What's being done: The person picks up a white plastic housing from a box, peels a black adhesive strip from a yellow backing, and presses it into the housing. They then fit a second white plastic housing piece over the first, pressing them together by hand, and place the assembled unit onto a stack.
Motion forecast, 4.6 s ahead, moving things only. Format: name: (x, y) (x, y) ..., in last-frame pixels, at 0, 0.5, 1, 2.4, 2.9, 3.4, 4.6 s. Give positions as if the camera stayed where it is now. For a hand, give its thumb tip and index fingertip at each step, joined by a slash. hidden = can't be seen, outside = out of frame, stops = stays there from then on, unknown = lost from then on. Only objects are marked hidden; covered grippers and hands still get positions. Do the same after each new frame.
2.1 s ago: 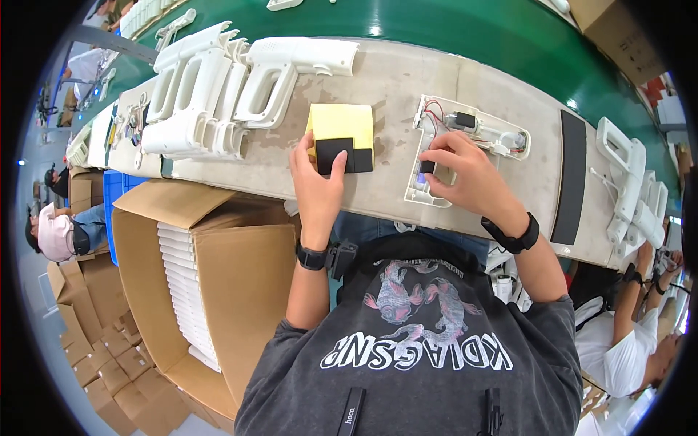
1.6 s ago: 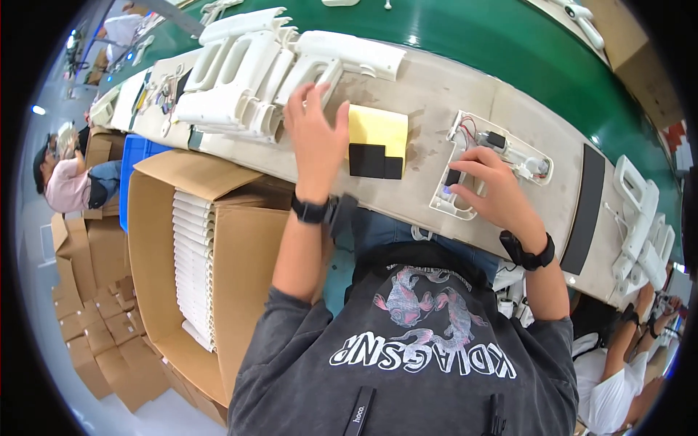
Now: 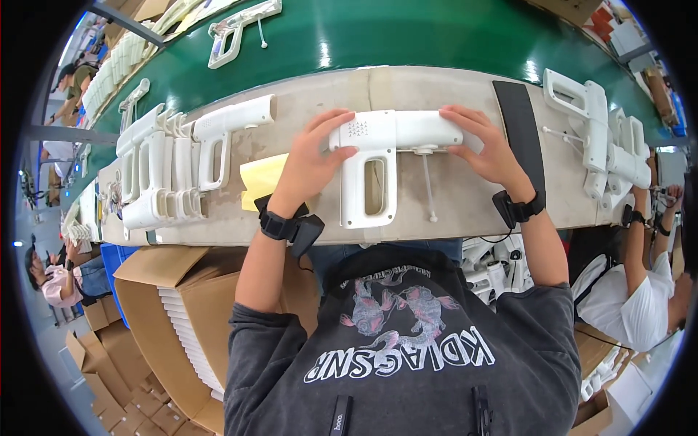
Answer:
yellow backing sheet with black pads: (262, 180) (262, 180) (262, 180) (262, 180) (262, 180) (262, 180) (287, 216)
white housing cover: (380, 137) (379, 139) (378, 141) (651, 148) (629, 143) (614, 114) (614, 114)
white housing half with wiring: (238, 27) (238, 27) (238, 27) (238, 27) (238, 27) (238, 27) (278, 14)
left hand: (350, 150)/(352, 115) (348, 151)/(353, 118) (346, 153)/(353, 120) (368, 158)/(375, 138) (329, 174)/(336, 155) (290, 156)/(283, 138) (306, 233)/(292, 223)
right hand: (455, 151)/(444, 112) (451, 155)/(440, 115) (449, 155)/(438, 118) (637, 172)/(630, 158) (609, 147)/(613, 157) (610, 160)/(622, 153) (292, 38)/(286, 35)

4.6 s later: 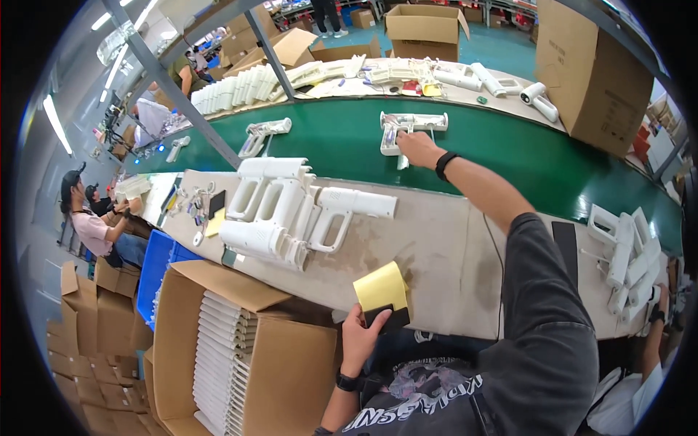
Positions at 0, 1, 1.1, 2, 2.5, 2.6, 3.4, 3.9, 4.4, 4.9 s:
yellow backing sheet with black pads: (382, 295) (407, 270) (409, 271) (375, 283) (395, 279) (388, 277) (382, 268) stops
white housing half with wiring: (404, 126) (441, 271) stops
black adhesive pad: hidden (414, 280) (417, 282) (457, 245) stops
black adhesive pad: hidden (396, 280) (399, 281) (355, 281) (387, 280) (399, 284) (427, 292) stops
left hand: (389, 314)/(376, 303) (409, 296)/(405, 286) (411, 297)/(407, 286) (367, 298)/(363, 287) (397, 299)/(392, 289) (403, 303)/(396, 296) (378, 285)/(361, 272) (352, 248)/(342, 237) (221, 375)/(216, 371) (257, 386)/(261, 361)
right hand: (408, 152)/(404, 147) (440, 292)/(433, 277) (437, 293)/(430, 278) (464, 249)/(462, 238) (439, 271)/(436, 257) (420, 287)/(415, 271) (442, 293)/(426, 287) (444, 262)/(426, 263) (432, 342)/(417, 345) (432, 347)/(421, 347)

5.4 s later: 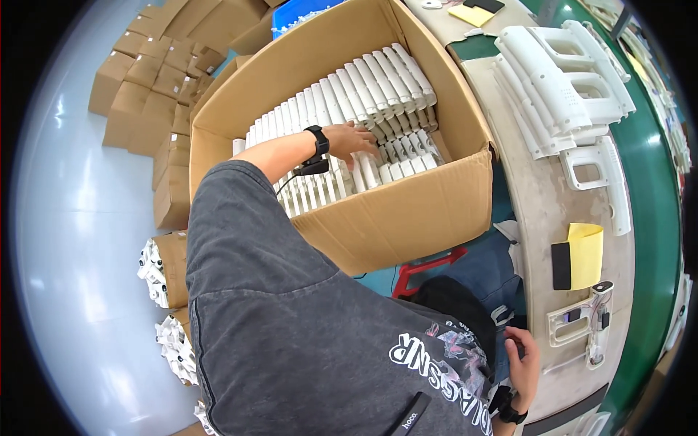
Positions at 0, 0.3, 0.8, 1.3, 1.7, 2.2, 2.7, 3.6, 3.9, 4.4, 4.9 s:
bunch of white housing covers: (363, 170) (368, 168) (378, 159) (379, 44) (650, 297) (649, 207) (612, 167) stops
left hand: (345, 171)/(375, 156) (349, 166)/(380, 153) (348, 161)/(364, 141) (310, 105)/(328, 22) (637, 278)/(635, 221) unknown
right hand: (507, 342)/(507, 330) (506, 338)/(507, 327) (505, 340)/(507, 325) (556, 341)/(568, 324) (635, 278)/(682, 236) (635, 260)/(660, 242) (613, 215)/(635, 200) (610, 209)/(636, 186) (622, 210)/(646, 186) (652, 237)/(663, 207) (648, 257)/(656, 228)

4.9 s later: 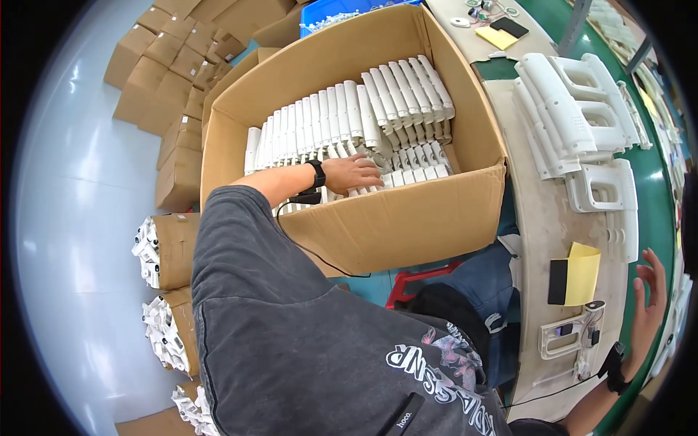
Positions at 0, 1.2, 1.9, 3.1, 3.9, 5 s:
yellow backing sheet with black pads: (575, 276) (575, 276) (594, 264) (579, 321) (556, 294) (561, 293)
bunch of white housing covers: (354, 191) (303, 52) (531, 277) (561, 228) (575, 227) (578, 224)
left hand: (347, 195)/(382, 183) (227, 93)/(232, 48) (525, 234)/(519, 200) (545, 175)/(518, 160) (560, 198)/(539, 173) (563, 196)/(533, 175)
right hand: (640, 279)/(649, 252) (631, 268)/(648, 218) (595, 266)/(602, 250) (592, 323)/(597, 290) (575, 292)/(583, 261) (583, 292)/(589, 259)

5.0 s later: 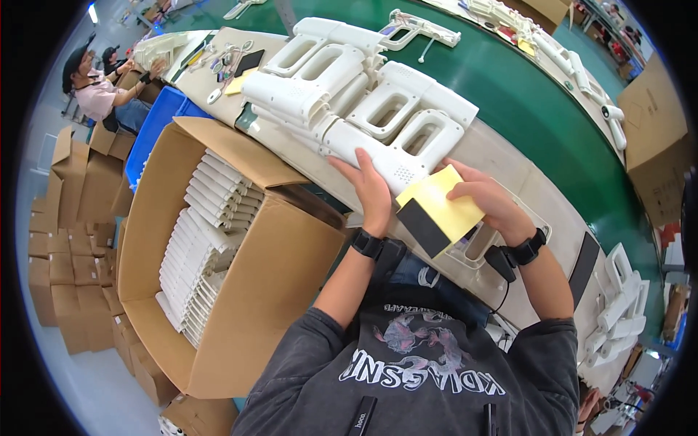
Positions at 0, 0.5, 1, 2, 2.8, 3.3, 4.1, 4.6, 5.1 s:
yellow backing sheet with black pads: (438, 210) (448, 211) (567, 177) (585, 198) (589, 173) (577, 166) (556, 153) (512, 217) (551, 240)
bunch of white housing covers: hidden hidden hidden (237, 289) (212, 300) (175, 312) (135, 311) (313, 176) (441, 194)
left hand: (361, 150)/(337, 156) (361, 164)/(335, 161) (183, 241)/(180, 229) (238, 280)/(226, 289) (208, 295)/(195, 306) (163, 316)/(168, 312) (129, 327)/(128, 314) (302, 254)/(211, 141) (375, 204)/(418, 217)
right hand: (452, 191)/(438, 161) (460, 200)/(448, 170) (567, 178)/(557, 154) (581, 188)/(583, 185) (585, 161)/(579, 150) unknown

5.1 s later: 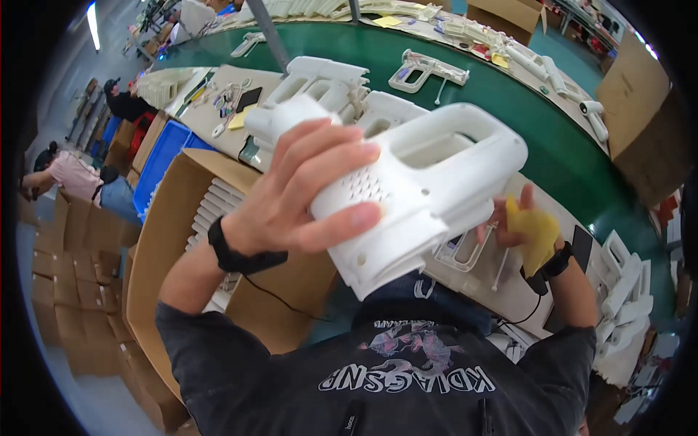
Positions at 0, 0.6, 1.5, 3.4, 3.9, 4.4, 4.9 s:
yellow backing sheet with black pads: (532, 232) (556, 175) (472, 124) hidden (585, 179) (579, 162) (400, 17)
bunch of white housing covers: (404, 191) (429, 140) (384, 147) (373, 147) stops
bunch of white housing covers: hidden hidden hidden (231, 298) (223, 293) (169, 296) (221, 117)
left hand: (351, 204)/(377, 201) (404, 139)/(460, 161) (384, 208)/(398, 160) (231, 297)/(215, 304) (237, 291)/(215, 306) (163, 313)/(159, 301) (180, 125)/(204, 75)
right hand: (528, 179)/(473, 203) (541, 106)/(502, 148) (427, 97)/(430, 113) (555, 116)/(543, 110) (588, 144)/(570, 135) (569, 109)/(555, 116) (397, 54)/outside

